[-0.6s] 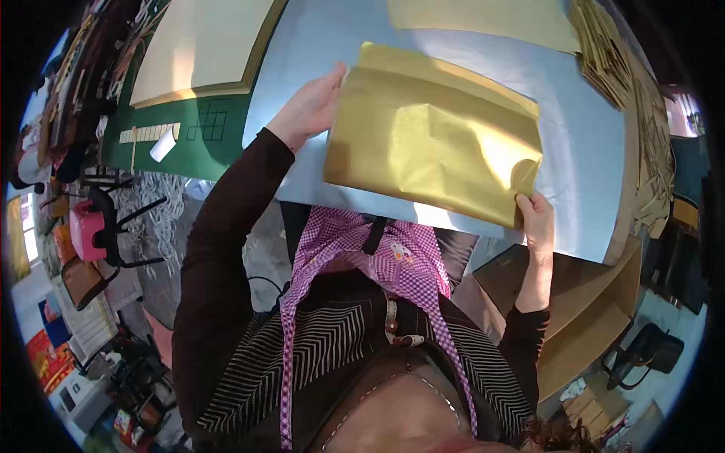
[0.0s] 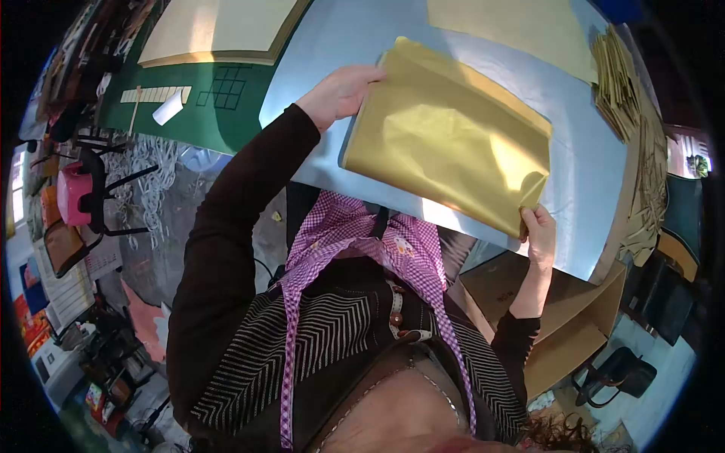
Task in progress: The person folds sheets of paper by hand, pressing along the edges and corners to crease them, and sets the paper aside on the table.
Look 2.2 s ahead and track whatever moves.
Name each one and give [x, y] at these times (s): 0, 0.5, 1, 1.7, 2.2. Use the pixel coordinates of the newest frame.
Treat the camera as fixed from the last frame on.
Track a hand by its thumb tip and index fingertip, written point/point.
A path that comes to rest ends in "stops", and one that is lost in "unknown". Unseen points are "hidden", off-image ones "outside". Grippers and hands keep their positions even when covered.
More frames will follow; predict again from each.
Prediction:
gold foil paper sheet: [449, 138] [518, 136] [596, 208] [680, 210] hidden
left hand: [386, 67]/[402, 77] [516, 55]/[519, 73] [661, 134]/[635, 134] unknown
right hand: [526, 207]/[520, 212] [611, 131]/[616, 95] [680, 143]/[667, 112] unknown

